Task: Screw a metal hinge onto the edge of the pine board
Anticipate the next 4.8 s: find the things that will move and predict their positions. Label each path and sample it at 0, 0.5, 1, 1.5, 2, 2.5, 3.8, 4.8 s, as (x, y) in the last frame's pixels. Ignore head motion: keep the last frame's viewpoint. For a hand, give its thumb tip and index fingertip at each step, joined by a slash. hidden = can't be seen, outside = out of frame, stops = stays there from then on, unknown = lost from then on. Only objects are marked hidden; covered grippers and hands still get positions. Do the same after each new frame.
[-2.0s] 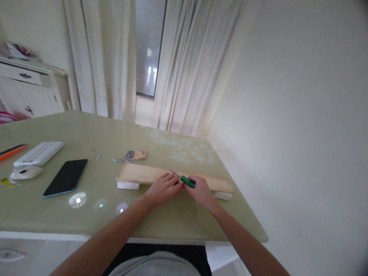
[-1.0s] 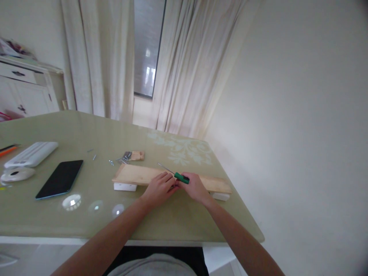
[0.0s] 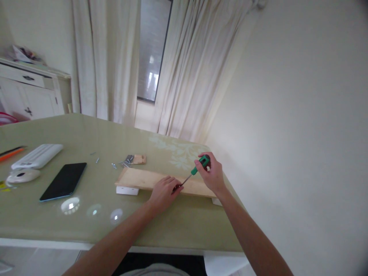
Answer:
right hand: (195, 161)/(199, 158) (183, 162)/(185, 157) (190, 156)/(185, 159) (188, 158)/(187, 153) (191, 160)/(184, 148) (193, 156)/(185, 146) (191, 158)/(188, 152) (190, 160)/(184, 147)

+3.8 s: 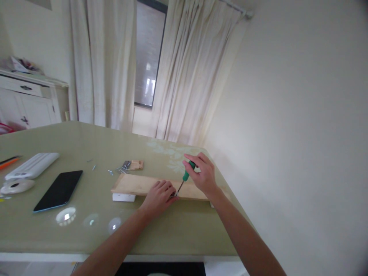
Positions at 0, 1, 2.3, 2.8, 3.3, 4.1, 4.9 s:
left hand: (177, 197)/(173, 194) (177, 197)/(173, 194) (177, 198)/(173, 195) (188, 178)/(187, 177) (187, 180)/(190, 177) (188, 177)/(188, 176) (186, 178)/(186, 174)
right hand: (186, 162)/(183, 156) (185, 164)/(179, 151) (184, 169)/(184, 165) (188, 167)/(178, 156) (184, 170)/(181, 158) (185, 172)/(182, 160) (182, 173)/(181, 159)

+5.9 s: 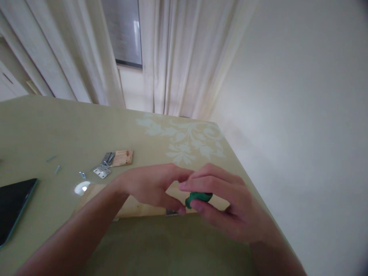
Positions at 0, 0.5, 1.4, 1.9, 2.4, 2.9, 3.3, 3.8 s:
left hand: (193, 212)/(199, 203) (195, 213)/(196, 204) (187, 214)/(186, 209) (192, 209)/(194, 193) (194, 211)/(204, 198) (194, 205)/(197, 200) (194, 213)/(200, 202) (192, 217)/(193, 203)
right hand: (187, 208)/(176, 187) (188, 225)/(180, 192) (194, 219)/(183, 199) (181, 219)/(192, 189) (192, 213)/(187, 181) (186, 217)/(180, 191) (187, 215)/(185, 185) (186, 214)/(191, 191)

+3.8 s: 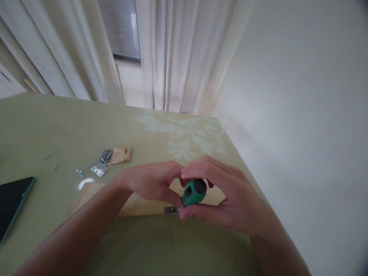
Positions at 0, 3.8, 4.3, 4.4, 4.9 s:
green-handled screwdriver: (190, 195) (189, 197) (189, 202) (189, 201) (197, 213)
right hand: (182, 215)/(188, 190) (196, 207)/(178, 185) (189, 213)/(183, 195) (188, 210)/(183, 193) (198, 211)/(193, 179)

